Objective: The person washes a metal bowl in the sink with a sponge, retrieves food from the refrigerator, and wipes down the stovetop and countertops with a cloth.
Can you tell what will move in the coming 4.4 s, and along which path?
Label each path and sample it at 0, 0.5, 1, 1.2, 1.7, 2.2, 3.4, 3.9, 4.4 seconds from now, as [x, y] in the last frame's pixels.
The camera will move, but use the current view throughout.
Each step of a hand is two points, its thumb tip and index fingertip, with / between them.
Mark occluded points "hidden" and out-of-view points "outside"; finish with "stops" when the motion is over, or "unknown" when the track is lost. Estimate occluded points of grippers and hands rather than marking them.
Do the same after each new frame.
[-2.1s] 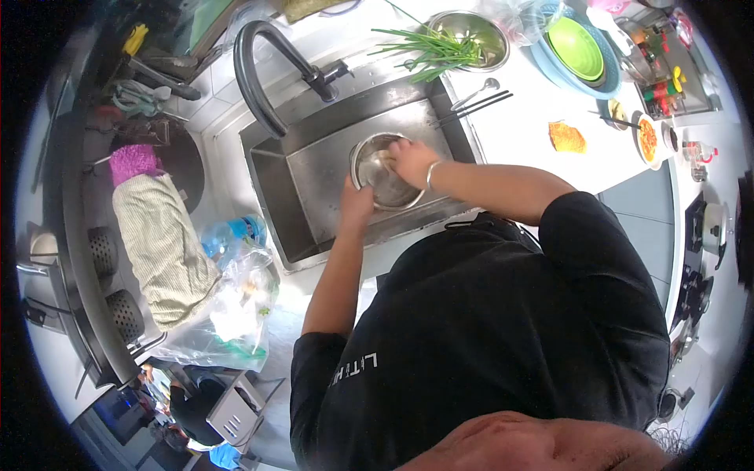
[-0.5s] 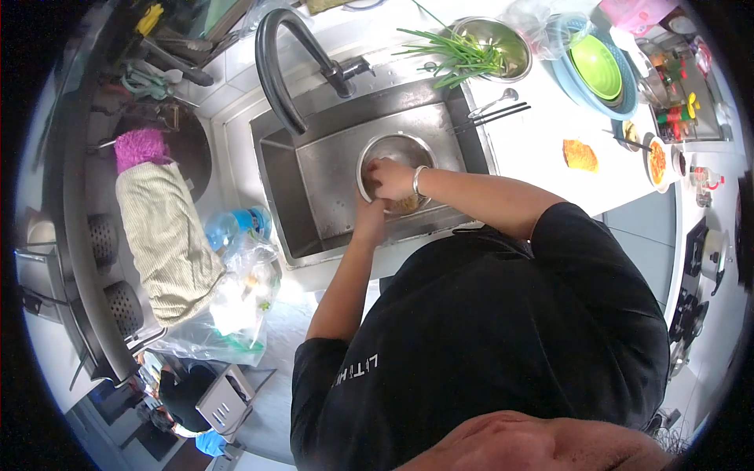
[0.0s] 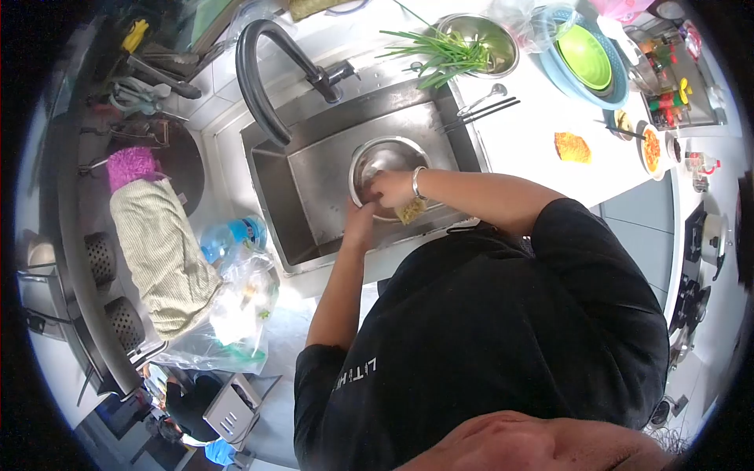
stainless steel bowl: [390, 177] [389, 175] [389, 175] [392, 175] [393, 183] [400, 185] [402, 183] stops
left hand: [375, 207]/[370, 188] [376, 205]/[370, 184] [373, 205]/[367, 185] [373, 207]/[367, 187] [378, 213]/[365, 183] [383, 215]/[371, 186] [383, 209]/[372, 182] [385, 207]/[373, 183] [390, 206]/[380, 183]
right hand: [391, 203]/[370, 194] [380, 195]/[362, 182] [381, 201]/[365, 188] [382, 202]/[365, 188] [383, 208]/[372, 199] [394, 206]/[382, 202] stops

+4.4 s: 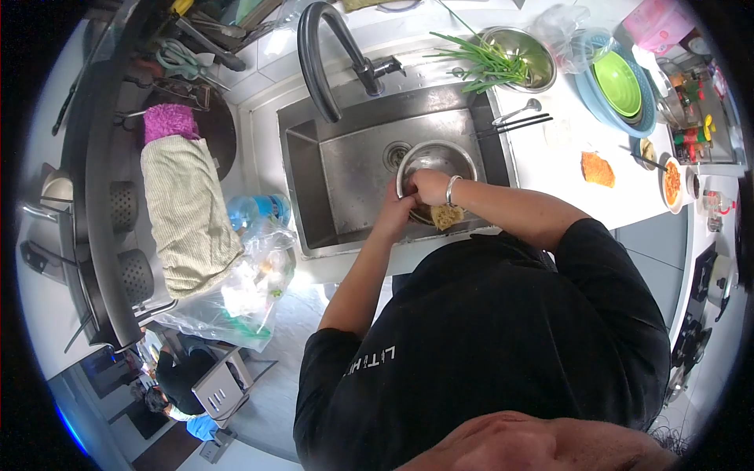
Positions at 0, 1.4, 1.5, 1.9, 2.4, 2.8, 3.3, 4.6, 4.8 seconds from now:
stainless steel bowl: [437, 181] [439, 177] [438, 177] [435, 173] [421, 163] [416, 180] [390, 158] [406, 182] [392, 183]
yellow-brown sponge: [445, 215] [445, 215] [445, 215] [445, 215] [402, 170] [408, 162] [447, 188] [429, 135] [425, 153]
left hand: [418, 199]/[410, 177] [417, 201]/[414, 176] [416, 201]/[414, 176] [413, 194]/[403, 170] [409, 194]/[405, 176] [399, 196]/[384, 174] [382, 187]/[358, 160] [395, 181]/[408, 177] [378, 174]/[400, 162]
right hand: [414, 201]/[412, 194] [413, 186]/[410, 186] [416, 189]/[413, 190] [424, 182]/[417, 161] [412, 185]/[403, 166] [428, 171]/[415, 165] [449, 185]/[438, 174] [426, 129]/[413, 125] [419, 145]/[409, 152]

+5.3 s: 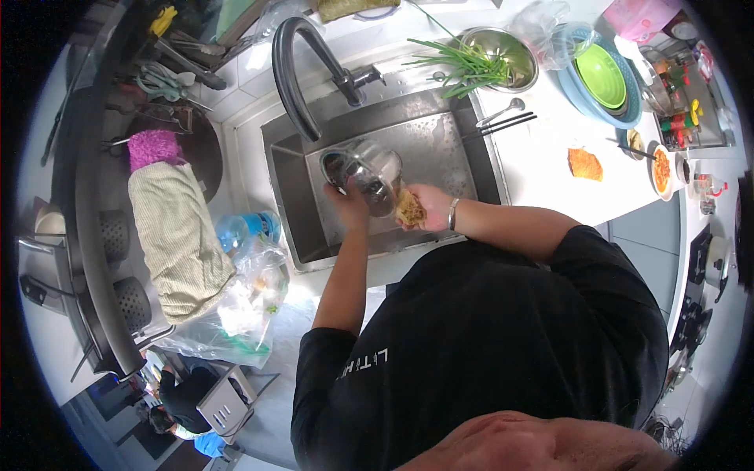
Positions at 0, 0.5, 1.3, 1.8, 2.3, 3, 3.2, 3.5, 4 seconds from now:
stainless steel bowl: [363, 178] [385, 187] [365, 204] [375, 186] [386, 182] [388, 180] [392, 183] stops
yellow-brown sponge: [409, 208] [402, 155] [391, 180] [383, 167] [383, 167] [381, 181] [390, 180] [369, 165] hidden
faucet handle: [368, 75] [368, 75] [368, 75] [364, 77] [383, 72] stops
left hand: [352, 180]/[336, 178] [377, 195]/[372, 185] [347, 216]/[336, 208] [356, 206]/[352, 197] [360, 185]/[363, 186] [370, 188]/[368, 182] [372, 192]/[369, 187] [365, 188]/[360, 186] [369, 192]/[363, 193]
right hand: [402, 189]/[391, 201] [405, 161]/[399, 164] [393, 187]/[385, 165] [343, 76]/[349, 87] [348, 180]/[349, 190] [386, 194]/[381, 183] [402, 186]/[388, 181] [387, 182]/[373, 178] [389, 186]/[391, 178]

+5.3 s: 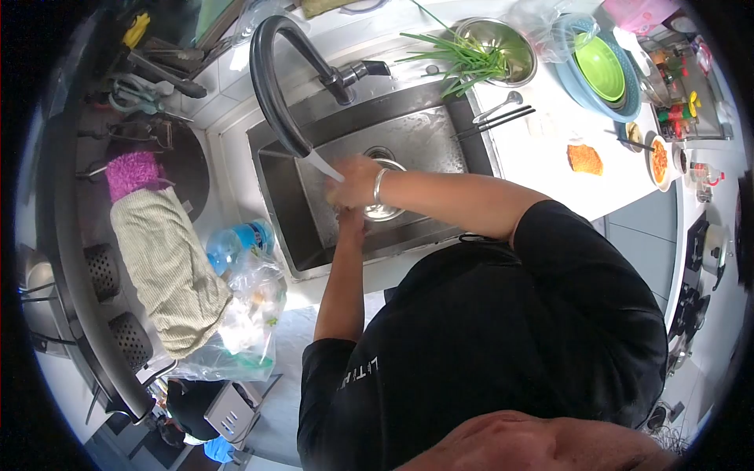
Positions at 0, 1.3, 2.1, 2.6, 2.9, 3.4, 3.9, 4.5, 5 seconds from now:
stainless steel bowl: [378, 192] [373, 185] [382, 186] [359, 197] [371, 209] [341, 186] [371, 183] [374, 183] [366, 175]
yellow-brown sponge: [338, 188] [427, 169] stops
left hand: [362, 199]/[356, 195] [353, 200]/[352, 196] [346, 184]/[358, 187] [356, 177]/[350, 166] [351, 163]/[357, 166] [322, 206]/[336, 186] [350, 194]/[359, 191] [342, 194]/[353, 192] [343, 186]/[330, 177]
right hand: [340, 195]/[339, 185] [400, 206]/[394, 205] [390, 202]/[388, 195] [350, 197]/[342, 195] [368, 207]/[354, 200] [326, 166]/[329, 171] [383, 199]/[382, 194] [375, 211]/[364, 205] [376, 210]/[381, 212]

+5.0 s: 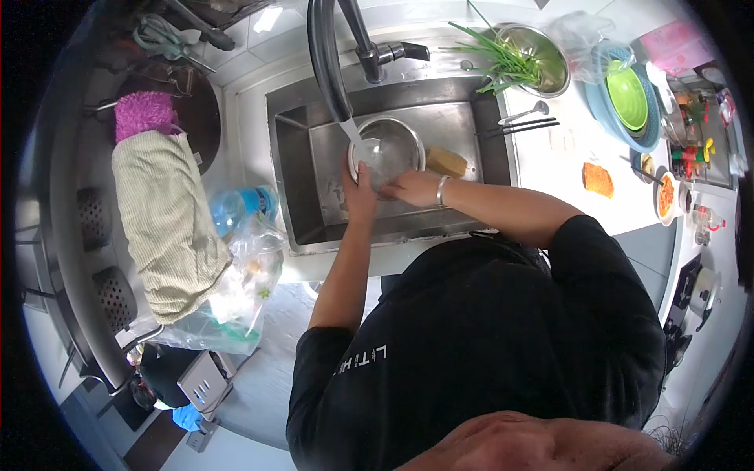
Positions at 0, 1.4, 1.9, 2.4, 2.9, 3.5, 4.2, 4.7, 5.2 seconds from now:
stainless steel bowl: [385, 157] [410, 157] [403, 160] [403, 159] [400, 159] [404, 160] [398, 161] [392, 166] [402, 161]
left hand: [363, 163]/[349, 152] [380, 131]/[362, 133] [374, 128]/[354, 131] [375, 129]/[357, 130] [373, 130]/[357, 134] [375, 135]/[359, 134] [363, 154]/[356, 151] [370, 178]/[372, 175] [383, 185]/[384, 183]
right hand: [391, 193]/[395, 195] [449, 147]/[447, 138] [440, 149]/[438, 138] [438, 150]/[439, 138] [435, 151]/[439, 141] [438, 151]/[435, 140] [401, 130]/[413, 127] [416, 164]/[413, 142] [462, 153]/[464, 118]

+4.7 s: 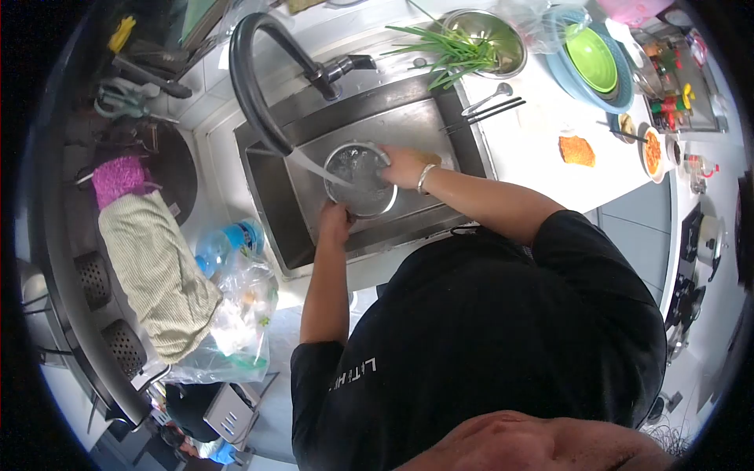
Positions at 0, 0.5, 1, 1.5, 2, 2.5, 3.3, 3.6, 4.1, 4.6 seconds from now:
stainless steel bowl: [360, 180] [374, 171] [368, 194] [375, 199] stops
pair of black chopsticks: [488, 114] [488, 114] [483, 117] [342, 174] [356, 181] [354, 179] [347, 191] [347, 207] [352, 202] [357, 190]
left hand: [345, 194]/[347, 190] [361, 198]/[362, 195] [352, 213]/[350, 206] [335, 199]/[332, 198] [353, 169]/[363, 164] [352, 173]/[359, 174] [346, 188]/[352, 187] [344, 186]/[347, 185] [348, 185]/[356, 184] [355, 188]/[365, 184]
right hand: [383, 174]/[377, 151] [425, 154]/[421, 118] [469, 129]/[463, 123] [339, 181]/[338, 176] [368, 191]/[353, 189] [458, 134]/[458, 129] [448, 107]/[463, 85] [359, 142]/[351, 159] [343, 189]/[338, 181] [454, 74]/[455, 58]

